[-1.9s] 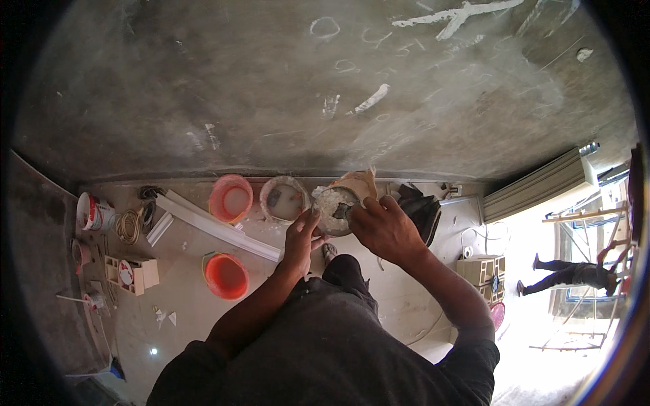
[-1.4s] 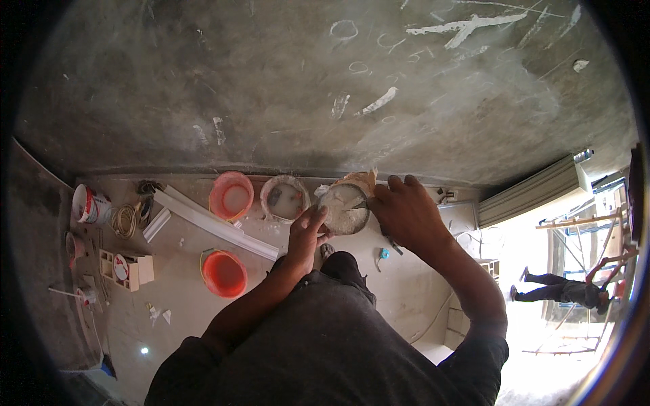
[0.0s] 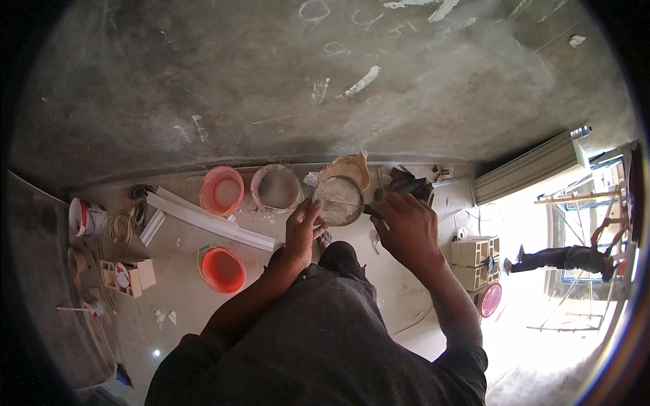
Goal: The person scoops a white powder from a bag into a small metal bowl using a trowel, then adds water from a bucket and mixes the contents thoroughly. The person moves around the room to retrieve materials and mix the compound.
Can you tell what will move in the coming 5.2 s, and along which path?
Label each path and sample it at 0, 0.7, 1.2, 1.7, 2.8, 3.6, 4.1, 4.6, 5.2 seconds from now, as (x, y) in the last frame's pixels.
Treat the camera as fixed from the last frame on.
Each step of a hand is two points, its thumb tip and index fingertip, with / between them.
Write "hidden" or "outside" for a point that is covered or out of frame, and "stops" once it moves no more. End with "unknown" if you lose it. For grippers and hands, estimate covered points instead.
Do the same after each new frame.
small round mixing bowl: (337, 201) (339, 188) (335, 185) (333, 189) (294, 221) (304, 208) (320, 196) (319, 198) (312, 206)
trowel with black-green handle: (366, 209) (372, 232) (360, 212) (378, 232) (349, 187) (342, 191) (349, 182) (350, 182) (334, 195)
left hand: (315, 203)/(318, 199) (317, 189)/(323, 191) (312, 187)/(319, 187) (312, 195)/(312, 189) (281, 228)/(277, 223) (292, 213)/(290, 210) (309, 200)/(306, 195) (308, 202)/(306, 198) (300, 209)/(298, 207)
right hand: (380, 218)/(376, 209) (388, 254)/(383, 244) (370, 227)/(372, 221) (388, 237)/(385, 240) (349, 185)/(353, 183) (343, 189)/(346, 187) (355, 185)/(355, 180) (353, 187)/(353, 178) (334, 196)/(338, 195)

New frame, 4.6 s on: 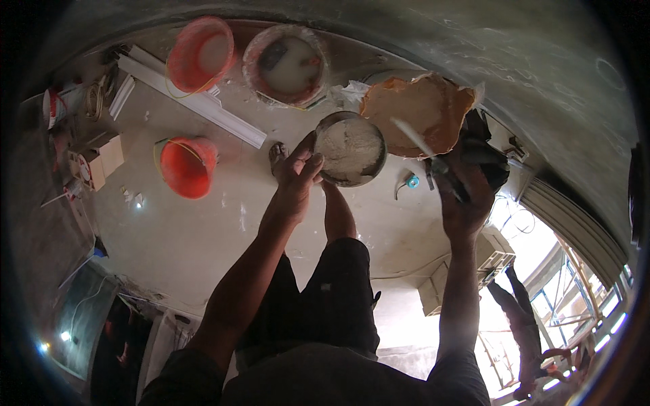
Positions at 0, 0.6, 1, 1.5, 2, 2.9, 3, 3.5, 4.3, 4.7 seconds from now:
small round mixing bowl: (349, 149) (329, 154) (325, 152) (335, 155) (373, 156) (336, 153) (336, 152) (333, 149) (340, 139) (287, 129)
trowel with black-green handle: (434, 160) (382, 119) (377, 116) (396, 125) (437, 179) (388, 106) (387, 106) (383, 120) (366, 158) (290, 152)
left hand: (321, 156)/(321, 132) (297, 161)/(299, 139) (295, 160)/(297, 138) (304, 161)/(308, 141) (343, 155)/(345, 138) (305, 156)/(309, 137) (304, 155)/(308, 136) (302, 150)/(307, 132) (311, 145)/(313, 125) (260, 138)/(266, 122)
right hand: (435, 175)/(446, 158) (380, 121)/(388, 121) (381, 115)/(390, 117) (405, 128)/(408, 120) (442, 192)/(453, 179) (392, 112)/(396, 112) (391, 112)/(394, 112) (384, 124)/(390, 119) (380, 177)/(380, 157) (295, 172)/(302, 149)

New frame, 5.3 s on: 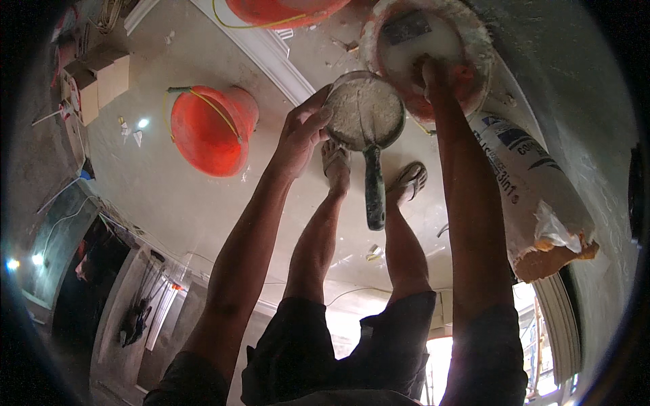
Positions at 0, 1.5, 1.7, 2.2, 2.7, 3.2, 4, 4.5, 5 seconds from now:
small round mixing bowl: (364, 111) (437, 275) (433, 384) outside outside (450, 284) outside outside (397, 396)
trowel with black-green handle: (372, 160) (420, 326) (410, 397) outside outside (424, 309) outside outside (390, 396)
blue and pink tape measure: (460, 225) (460, 225) (460, 225) (460, 225) (460, 225) (462, 229) (317, 351) (339, 364) (352, 370)
left hand: (327, 112)/(337, 88) (370, 303)/(391, 200) (370, 397)/(400, 310) outside outside (470, 264)/(474, 263) outside/(438, 404) outside/(400, 404) (404, 399)/(398, 395)
right hand: (426, 54)/(423, 58) (498, 367)/(517, 287) outside/(499, 364) outside (396, 376)/(403, 373) (439, 227)/(436, 228) (307, 343)/(300, 339) (312, 356)/(308, 353) (335, 356)/(332, 355)

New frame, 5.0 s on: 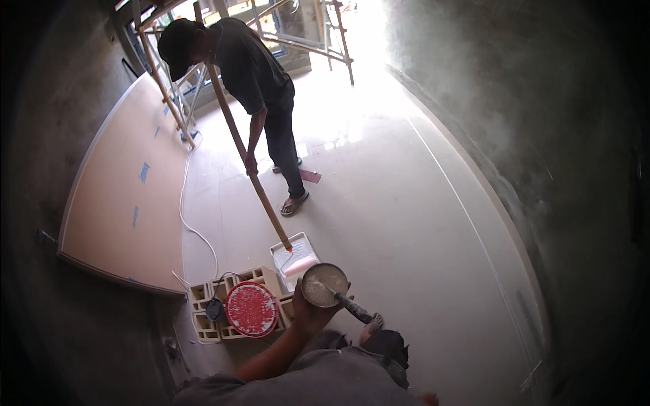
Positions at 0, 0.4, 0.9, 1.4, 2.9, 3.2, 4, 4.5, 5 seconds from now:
small round mixing bowl: (325, 285) (357, 153) (344, 75) (309, 55) (250, 41) stops
trowel with black-green handle: (343, 300) (374, 161) (356, 78) (316, 56) (255, 41) (256, 25) (250, 29) stops
blue and pink tape measure: (453, 293) (472, 196) (402, 86) (354, 35) hidden hidden hidden hidden hidden
left hand: (299, 279)/(330, 271) (336, 146)/(358, 144) (330, 73)/(343, 73) (301, 55)/(307, 55) (247, 41)/(248, 41) stops
right hand: (420, 384)/(424, 385) (476, 216)/(479, 213) (436, 173)/(447, 173) (357, 40)/(359, 42) outside (261, 24)/(257, 24) (251, 27)/(251, 26) stops

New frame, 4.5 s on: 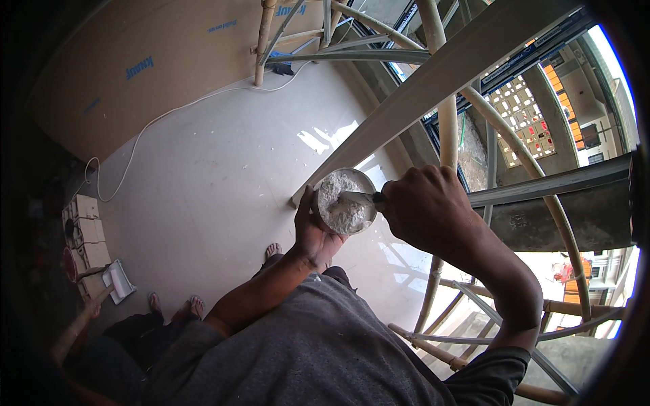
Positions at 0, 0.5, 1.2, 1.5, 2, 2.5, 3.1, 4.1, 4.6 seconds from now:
small round mixing bowl: (345, 202) (350, 207) (351, 210) (345, 209) (348, 212) (352, 219) (335, 222) (220, 281) (124, 344)
trowel with black-green handle: (373, 199) (360, 206) (365, 182) (375, 191) (378, 222) (376, 223) (356, 239) (205, 294) (101, 354)
left hand: (307, 185)/(348, 179) (318, 189)/(357, 186) (316, 195)/(352, 188) (310, 195)/(347, 188) (312, 198)/(347, 191) (318, 204)/(353, 197) (301, 207)/(340, 201) (196, 292)/(208, 267) (121, 355)/(113, 337)
right hand: (394, 195)/(406, 209) (377, 212)/(387, 211) (386, 173)/(391, 172) (391, 188)/(400, 189) (397, 228)/(412, 228) (390, 221)/(403, 213) (379, 242)/(380, 237) (215, 287)/(214, 286) (93, 348)/(95, 345)

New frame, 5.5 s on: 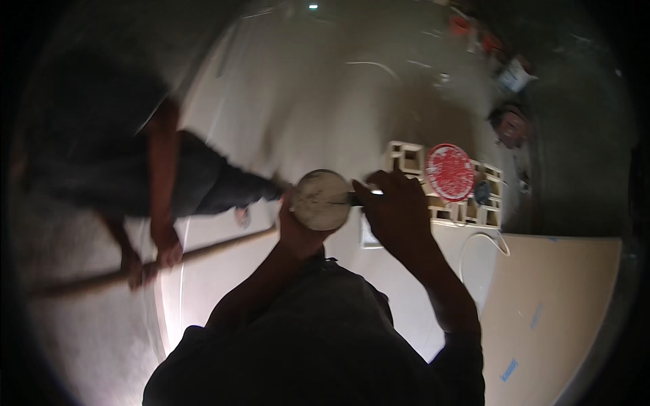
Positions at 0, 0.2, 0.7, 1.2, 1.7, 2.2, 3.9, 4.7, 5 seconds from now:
small round mixing bowl: (322, 200) (337, 107) (381, 4) outside outside outside (452, 12) stops
trowel with black-green handle: (351, 199) (372, 111) (402, 11) outside outside outside (459, 12) stops
left hand: (289, 189)/(323, 179) (312, 93)/(345, 93) outside/(386, 1) outside outside outside (445, 8)/(449, 12) stops
right hand: (366, 205)/(356, 186) (404, 114)/(412, 91) (439, 151)/(437, 154) (475, 66)/(474, 70) (482, 69)/(480, 74) (474, 8)/(472, 10) (464, 5)/(463, 7) (460, 16)/(458, 17) outside/(458, 0)

